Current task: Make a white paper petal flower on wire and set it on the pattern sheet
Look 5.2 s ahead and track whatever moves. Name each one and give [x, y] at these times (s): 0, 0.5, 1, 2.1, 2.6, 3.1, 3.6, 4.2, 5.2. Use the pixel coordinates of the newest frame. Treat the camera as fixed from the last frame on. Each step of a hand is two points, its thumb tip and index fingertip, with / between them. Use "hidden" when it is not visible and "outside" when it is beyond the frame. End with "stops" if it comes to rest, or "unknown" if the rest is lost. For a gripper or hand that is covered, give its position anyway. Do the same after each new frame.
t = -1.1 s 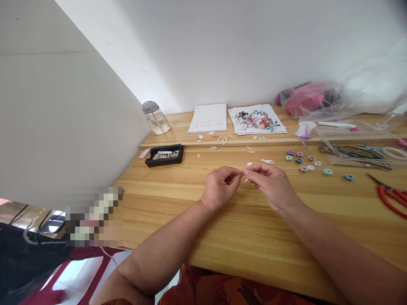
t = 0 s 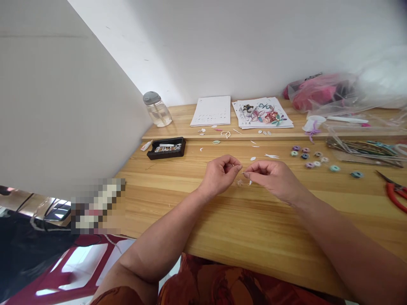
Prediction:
white paper petal on thin wire: [245, 174] [248, 169] [249, 169] [247, 172] [249, 169] [249, 171] [251, 166] stops
left hand: [242, 166]/[239, 169] [247, 166]/[241, 171] [247, 171]/[244, 173] [246, 166]/[240, 170] [245, 166]/[242, 165] [242, 170]/[240, 170] [239, 174]/[246, 174] [237, 166]/[241, 163] [249, 167]/[243, 171]
right hand: [245, 174]/[245, 175] [248, 166]/[249, 170] [249, 165]/[250, 166] [246, 172]/[250, 175] [249, 169]/[251, 174] [247, 170]/[250, 173] [250, 165]/[254, 170] [249, 165]/[253, 170] [249, 163]/[252, 167]

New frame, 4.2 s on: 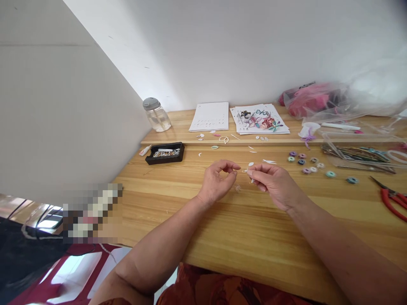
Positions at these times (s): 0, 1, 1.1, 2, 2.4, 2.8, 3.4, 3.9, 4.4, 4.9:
white paper petal on thin wire: [247, 172] [247, 171] [248, 171] [243, 179] [242, 179] [243, 178] [246, 174] [250, 171] [246, 176] [248, 173]
left hand: [234, 172]/[239, 169] [246, 174]/[241, 177] [246, 174]/[241, 178] [241, 169]/[236, 173] [232, 160]/[232, 168] [237, 165]/[236, 171] [246, 175]/[244, 172] [246, 175]/[248, 171] [244, 173]/[242, 176] [247, 174]/[243, 176]
right hand: [246, 171]/[251, 176] [246, 170]/[249, 173] [246, 169]/[251, 173] [243, 178]/[245, 180] [243, 178]/[245, 182] [245, 177]/[246, 180] [246, 171]/[249, 176] [249, 168]/[253, 172] [245, 176]/[249, 181] [247, 171]/[254, 177]

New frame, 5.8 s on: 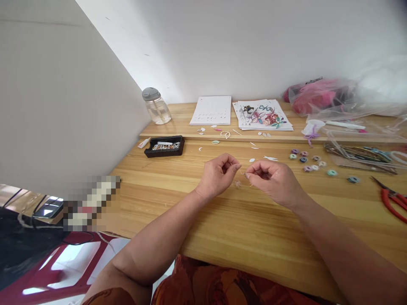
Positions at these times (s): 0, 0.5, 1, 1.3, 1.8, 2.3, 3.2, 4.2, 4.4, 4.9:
white paper petal on thin wire: [246, 174] [250, 167] [248, 168] [247, 168] [249, 169] [250, 169] [253, 167] [252, 169] [254, 167] [250, 173]
right hand: [248, 176]/[249, 177] [250, 166]/[254, 170] [247, 167]/[249, 169] [247, 168]/[246, 167] [250, 169]/[251, 172] [251, 168]/[252, 171] [253, 164]/[255, 167] [252, 169]/[254, 171] [253, 165]/[257, 168] [249, 173]/[253, 176]

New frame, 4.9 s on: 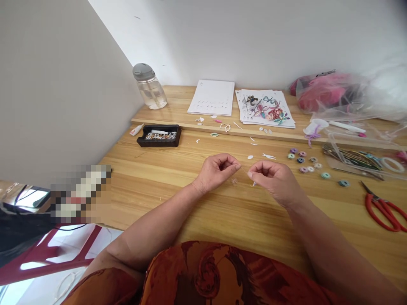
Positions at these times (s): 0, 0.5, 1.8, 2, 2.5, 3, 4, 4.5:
white paper petal on thin wire: [249, 174] [254, 168] [246, 179] [249, 176] [247, 183] [247, 181] [245, 161] [243, 158]
left hand: [244, 166]/[238, 168] [249, 174]/[241, 175] [246, 170]/[239, 172] [244, 170]/[241, 167] [235, 179]/[242, 183] [246, 179]/[242, 181] [240, 163]/[237, 166] [239, 160]/[232, 164]
right hand: [248, 173]/[251, 176] [254, 166]/[256, 169] [244, 179]/[249, 182] [247, 175]/[250, 179] [245, 180]/[248, 184] [246, 177]/[249, 181] [244, 170]/[246, 176] [244, 168]/[247, 163]

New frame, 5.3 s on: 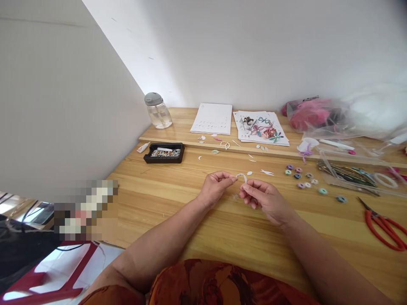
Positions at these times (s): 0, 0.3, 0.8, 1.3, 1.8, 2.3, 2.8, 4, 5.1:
right hand: [243, 186]/[244, 192] [251, 180]/[250, 176] [244, 183]/[245, 184] [246, 181]/[244, 182] [245, 184]/[248, 188] [246, 186]/[242, 187] [247, 185]/[242, 186] [242, 184]/[244, 183] [245, 184]/[246, 186]

